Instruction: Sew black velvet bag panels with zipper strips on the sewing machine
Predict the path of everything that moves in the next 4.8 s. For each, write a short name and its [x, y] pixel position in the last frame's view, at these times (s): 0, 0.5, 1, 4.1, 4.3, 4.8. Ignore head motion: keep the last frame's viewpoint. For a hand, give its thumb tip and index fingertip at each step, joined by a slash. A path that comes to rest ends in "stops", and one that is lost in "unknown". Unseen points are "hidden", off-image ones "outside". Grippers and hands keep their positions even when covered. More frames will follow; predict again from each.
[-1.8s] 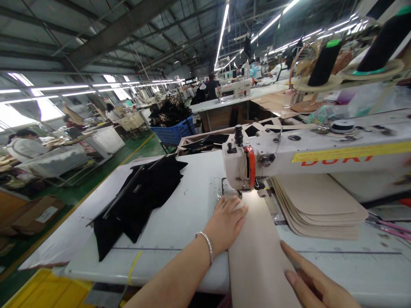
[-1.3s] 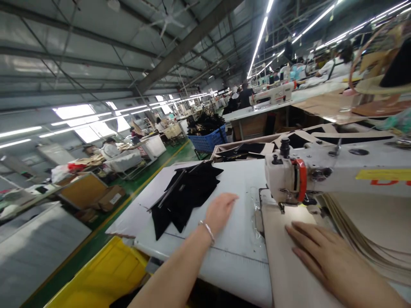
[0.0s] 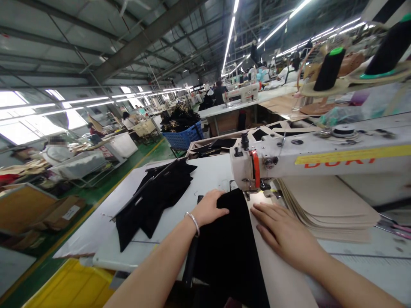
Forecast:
black velvet panel with zipper: [228, 248] [235, 268] [240, 263] [229, 213] [229, 204] [224, 188]
beige bag panel: [279, 269] [279, 269] [285, 268] [268, 221] [264, 214] [260, 201]
left hand: [229, 213]/[228, 197] [250, 217]/[247, 215] [244, 202]/[244, 201] [258, 265]/[265, 262] [254, 250]/[262, 246] [247, 220]/[255, 220]

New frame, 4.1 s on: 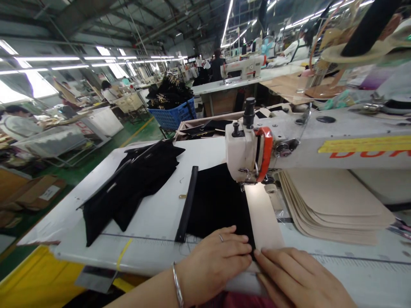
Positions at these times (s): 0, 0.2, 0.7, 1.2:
black velvet panel with zipper: [218, 205] [218, 195] [214, 176] [213, 162]
beige bag panel: [263, 218] [260, 210] [257, 195] [253, 188]
left hand: [247, 268]/[256, 264] [244, 250]/[253, 245] [238, 214]/[246, 214] [234, 192]/[241, 193]

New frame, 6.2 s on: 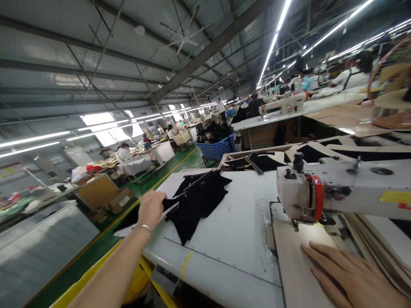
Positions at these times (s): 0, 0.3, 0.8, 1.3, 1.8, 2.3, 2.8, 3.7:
black velvet panel with zipper: [189, 205] [220, 239] [240, 273] [257, 288] [264, 275] outside [285, 297] [290, 301]
beige bag panel: [302, 269] [302, 269] [302, 269] [302, 269] [302, 269] [302, 269] outside outside
left hand: [161, 203]/[169, 202] [246, 254]/[251, 269] [249, 219]/[243, 213] [283, 229]/[285, 229] [283, 215]/[277, 214] [292, 235]/[292, 235] [293, 229]/[294, 232] [296, 237]/[301, 237]
right hand: [317, 275]/[306, 250] [311, 264]/[300, 240] [315, 262]/[301, 242] [316, 261]/[304, 242] [317, 260]/[303, 242] [317, 259]/[304, 239] [312, 260]/[302, 236] [313, 262]/[303, 239]

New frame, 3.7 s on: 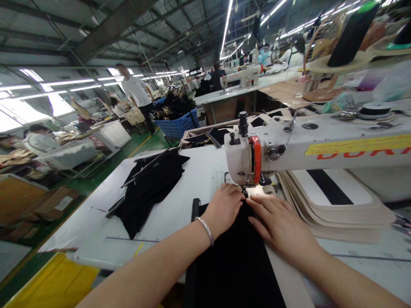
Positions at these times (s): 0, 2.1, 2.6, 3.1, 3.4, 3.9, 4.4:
black velvet panel with zipper: [234, 258] [221, 218] [220, 207] [220, 196] [218, 185] [217, 172] [216, 166]
beige bag panel: [286, 274] [266, 223] [264, 219] [261, 210] [259, 202] [256, 194] [256, 192]
left hand: [243, 202]/[246, 201] [249, 236]/[257, 219] [253, 280]/[258, 272] [249, 247]/[258, 244] [245, 230]/[254, 226] [242, 205]/[247, 206] [239, 196]/[245, 198]

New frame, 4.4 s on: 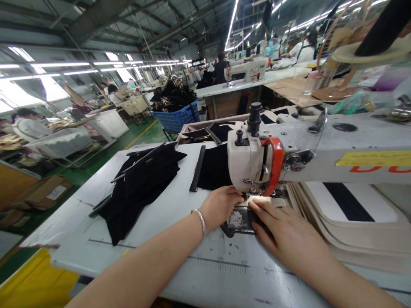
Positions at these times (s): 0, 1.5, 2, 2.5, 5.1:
black velvet panel with zipper: [215, 167] [213, 167] [208, 150] [203, 133] [203, 133]
beige bag panel: [260, 200] [254, 197] [237, 162] [222, 132] [222, 132]
beige panel with black-and-white striped face: [348, 202] [348, 202] [348, 202] [360, 208] outside
right hand: [258, 225]/[250, 204] [274, 237]/[264, 218] unknown

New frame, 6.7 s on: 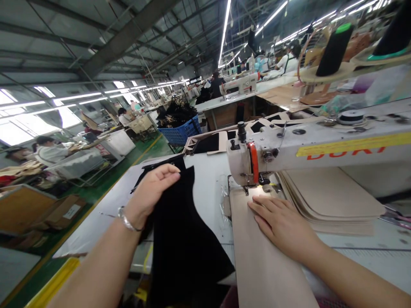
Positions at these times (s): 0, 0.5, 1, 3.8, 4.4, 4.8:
black velvet panel with zipper: [183, 244] [237, 253] [236, 246] [226, 208] [224, 191] [220, 178]
beige panel with black-and-white striped face: [266, 261] [278, 254] [271, 242] [260, 210] [255, 195] [249, 187]
left hand: [182, 176]/[182, 176] [244, 202]/[245, 200] [242, 197]/[244, 197] [257, 267]/[264, 258] [250, 229]/[257, 226] [245, 210]/[252, 209]

